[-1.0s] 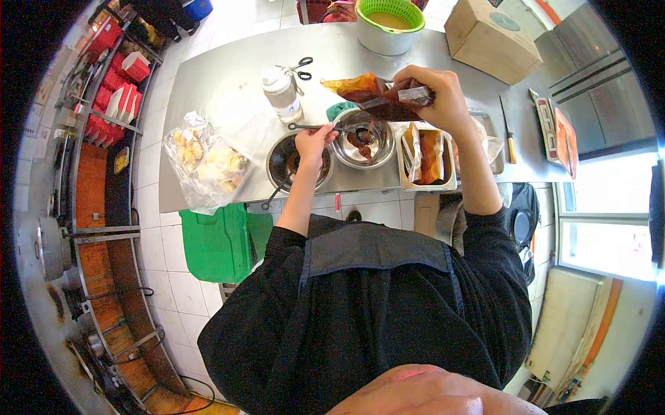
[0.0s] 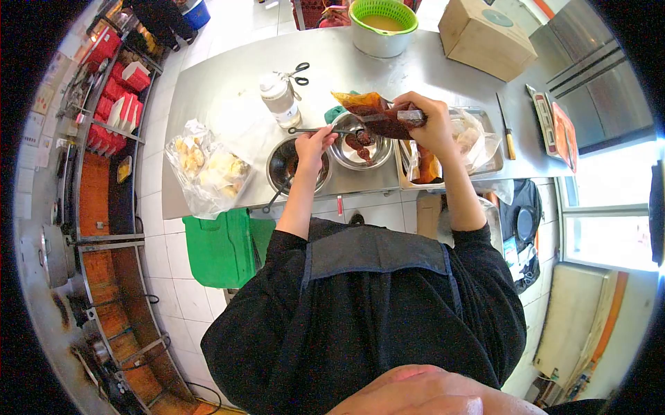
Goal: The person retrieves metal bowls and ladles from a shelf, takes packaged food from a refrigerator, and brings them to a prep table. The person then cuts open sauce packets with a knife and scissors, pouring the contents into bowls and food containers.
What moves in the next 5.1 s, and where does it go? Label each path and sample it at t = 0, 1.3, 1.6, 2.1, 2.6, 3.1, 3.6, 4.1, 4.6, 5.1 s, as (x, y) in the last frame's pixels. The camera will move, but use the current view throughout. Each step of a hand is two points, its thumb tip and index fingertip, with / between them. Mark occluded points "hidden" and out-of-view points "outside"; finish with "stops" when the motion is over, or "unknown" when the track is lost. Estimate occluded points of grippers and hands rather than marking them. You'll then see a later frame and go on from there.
dark red sauce pouch: (380, 114) (410, 120) (413, 123) (400, 134) (402, 139) (401, 147) (423, 146) (461, 153) (477, 165) (457, 155)
long-handled metal spoon: (332, 131) (380, 158) stops
yellow-brown sauce pouch: (410, 160) hidden hidden hidden hidden hidden hidden (418, 147) (414, 158) (413, 153)
left hand: (329, 124)/(327, 125) (392, 70)/(391, 52) (416, 79)/(423, 72) (401, 86)/(412, 84) (404, 97)/(411, 102) (412, 117)/(417, 121) (433, 99)/(439, 103) (493, 125)/(491, 127) (498, 143)/(498, 141) (484, 142)/(484, 138)
right hand: (402, 116)/(399, 102) (429, 126)/(436, 121) (430, 130)/(438, 127) (415, 143)/(422, 139) (405, 151)/(419, 149) (378, 173)/(405, 155) (437, 160)/(445, 153) (415, 178)/(424, 170) (407, 181)/(416, 170) (407, 181)/(414, 167)

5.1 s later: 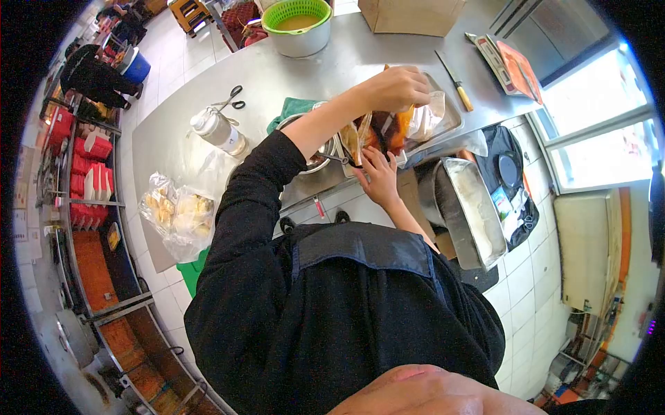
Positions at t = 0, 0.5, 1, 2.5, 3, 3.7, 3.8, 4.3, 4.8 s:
dark red sauce pouch: (392, 127) (382, 134) (382, 128) (372, 120) (374, 123) (384, 129) (379, 123) stops
square metal food container: (372, 145) (372, 145) (372, 145) (363, 125) (364, 130) stops
yellow-brown sauce pouch: (353, 139) (350, 138) (350, 138) (352, 127) (353, 126) stops
clear plastic wrap: hidden hidden (340, 98) (340, 98) (340, 98) (340, 98) (354, 93) (353, 90) (351, 86)
left hand: (416, 104)/(413, 99) (401, 105)/(398, 103) (339, 90)/(342, 73) (369, 149)/(343, 124) (373, 149)/(346, 121) (374, 146)/(360, 122) (355, 122)/(347, 115) (338, 94)/(334, 93) (341, 76)/(344, 82)
right hand: (357, 168)/(360, 152) (361, 168)/(367, 154) (425, 128)/(427, 124) (376, 140)/(387, 117) (377, 148)/(383, 120) (391, 124)/(383, 109) (391, 109)/(386, 99) (379, 97)/(380, 95) (375, 93)/(374, 95)

